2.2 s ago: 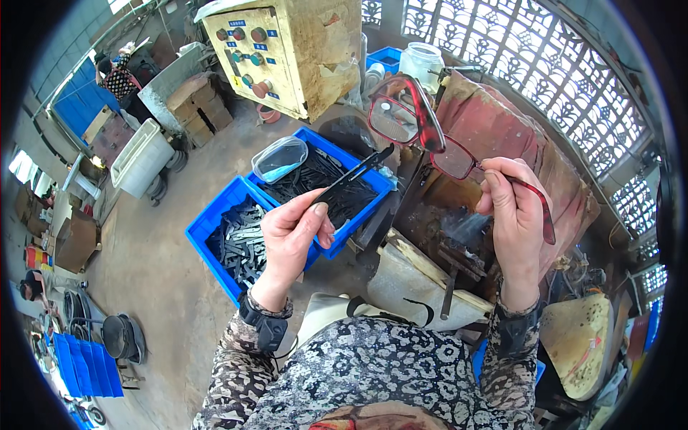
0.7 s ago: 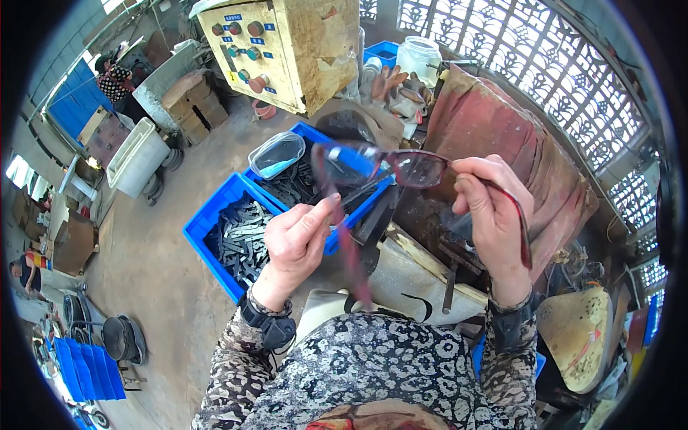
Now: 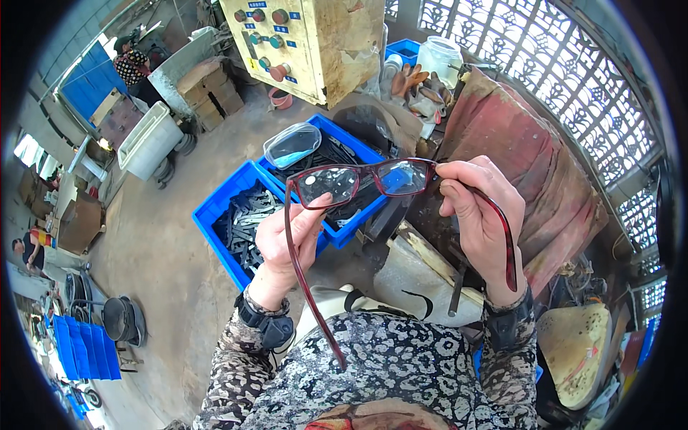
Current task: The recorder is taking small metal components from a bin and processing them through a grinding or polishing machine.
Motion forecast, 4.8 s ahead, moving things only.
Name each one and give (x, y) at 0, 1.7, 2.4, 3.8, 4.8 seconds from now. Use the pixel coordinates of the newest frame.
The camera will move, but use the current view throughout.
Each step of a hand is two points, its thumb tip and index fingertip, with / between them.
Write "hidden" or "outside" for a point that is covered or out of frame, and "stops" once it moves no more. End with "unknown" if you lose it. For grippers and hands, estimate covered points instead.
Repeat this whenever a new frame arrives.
red-framed eyeglasses: (368, 177) (395, 219) (482, 220) outside outside
dark flat metal strip: (358, 187) hidden (422, 217) (330, 210) (328, 192)
left hand: (316, 216)/(328, 196) (335, 227)/(337, 213) (405, 221)/(410, 216) (305, 218)/(313, 215) (311, 199)/(320, 194)
right hand: (444, 187)/(447, 172) (461, 226)/(458, 212) (519, 256)/(516, 248) outside (413, 51)/(423, 56)

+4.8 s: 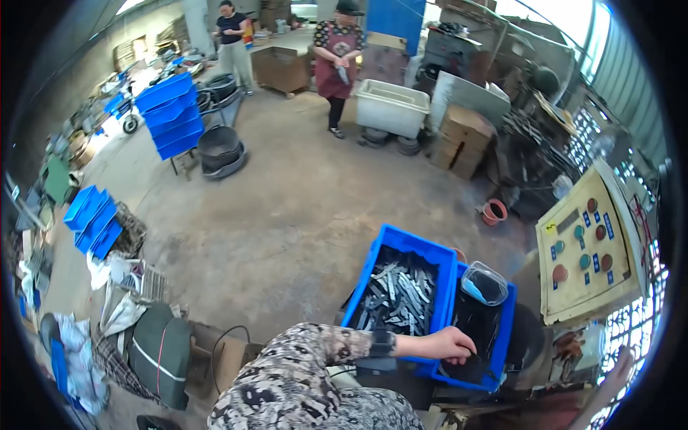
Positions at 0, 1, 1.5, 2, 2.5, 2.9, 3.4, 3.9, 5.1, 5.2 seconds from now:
dark flat metal strip: (479, 362) outside outside outside outside hidden hidden hidden hidden hidden
small gray metal piece: hidden hidden hidden hidden hidden hidden hidden hidden (435, 268) (416, 255)
left hand: (469, 354)/(474, 355) outside outside outside (478, 409)/(479, 410) (473, 344)/(472, 344) (454, 320)/(453, 320) (463, 308)/(463, 307) (430, 274)/(435, 274) (413, 273)/(418, 273)
right hand: (599, 379)/(597, 379) outside outside outside outside outside outside outside outside outside

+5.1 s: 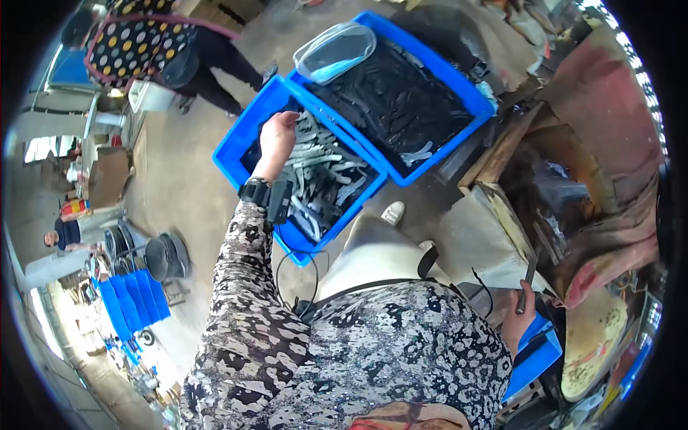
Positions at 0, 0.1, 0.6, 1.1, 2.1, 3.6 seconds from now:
small gray metal piece: (295, 114) (270, 132) hidden hidden hidden hidden
hinged metal clamp with lever handle: (541, 236) (542, 237) (542, 234) (562, 220) (541, 235) (551, 229)
left hand: (299, 123)/(303, 116) (290, 143)/(293, 136) (349, 158)/(350, 155) (401, 141)/(393, 127) (521, 175)/(525, 172) (535, 176)/(544, 178)
right hand: (511, 294)/(521, 284) (516, 294)/(524, 285) (522, 284)/(532, 273) (534, 276)/(545, 256) (520, 301)/(536, 284) (531, 270)/(544, 267)

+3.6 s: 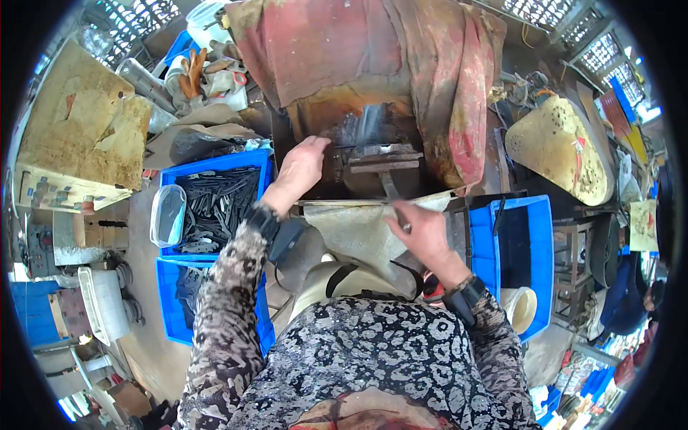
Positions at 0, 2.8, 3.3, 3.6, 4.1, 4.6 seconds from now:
hinged metal clamp with lever handle: (384, 168) (380, 120) stops
left hand: (322, 159)/(331, 150) (81, 296)/(57, 258) unknown
right hand: (386, 219)/(395, 203) (630, 173)/(647, 136) unknown

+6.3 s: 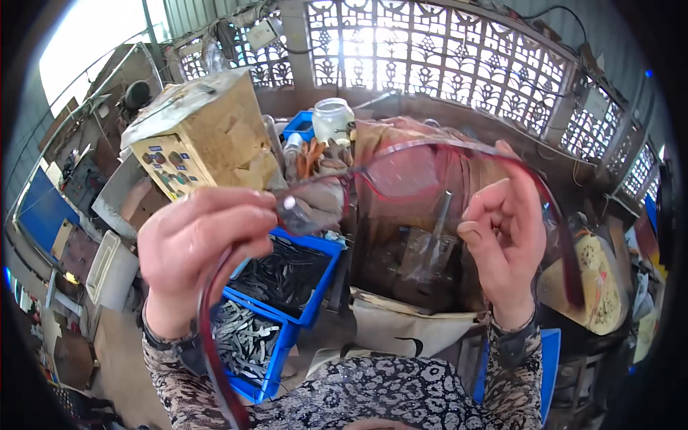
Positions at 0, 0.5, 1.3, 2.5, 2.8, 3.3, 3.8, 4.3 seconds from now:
red-framed eyeglasses: (355, 185) (435, 306) hidden hidden hidden hidden hidden hidden
left hand: (264, 225)/(259, 204) (326, 371)/(316, 341) outside (337, 294)/(341, 291) (371, 279)/(375, 275) (386, 276)/(389, 273) (396, 277)/(398, 276) (392, 281)/(393, 279)
right hand: (461, 216)/(487, 148) (535, 305)/(563, 233) (506, 336)/(537, 291) (443, 188)/(452, 192) (442, 188)/(451, 193) (443, 191)/(453, 195) (456, 186)/(463, 188) (448, 185)/(457, 188)

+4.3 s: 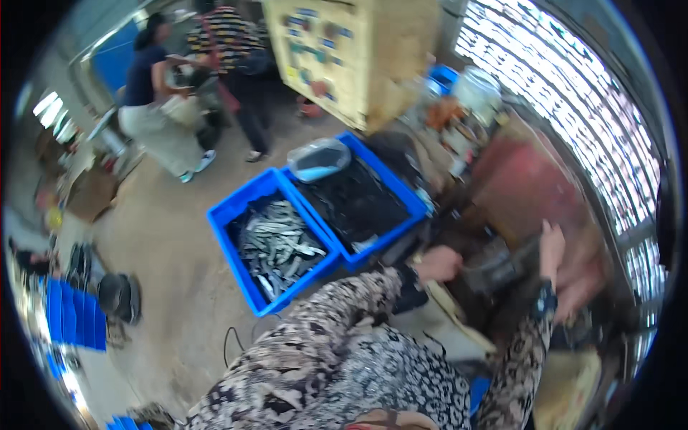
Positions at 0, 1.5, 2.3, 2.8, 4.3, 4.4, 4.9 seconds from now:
dark flat metal strip: hidden hidden (485, 243) (460, 249) (454, 259) (453, 258) (454, 249)
hinged metal clamp with lever handle: (500, 264) (481, 302) (493, 304) stops
left hand: (452, 271)/(454, 270) (452, 265)/(449, 260) (448, 269)/(445, 262) (455, 244)/(465, 243) (449, 241)/(459, 240) (448, 242)/(458, 241) (450, 244)/(465, 236)
right hand: (547, 221)/(550, 229) (440, 344)/(446, 339) (469, 255)/(466, 249) (450, 266)/(455, 273) (440, 271)/(437, 275) (437, 272)/(435, 274) (435, 270)/(453, 258)

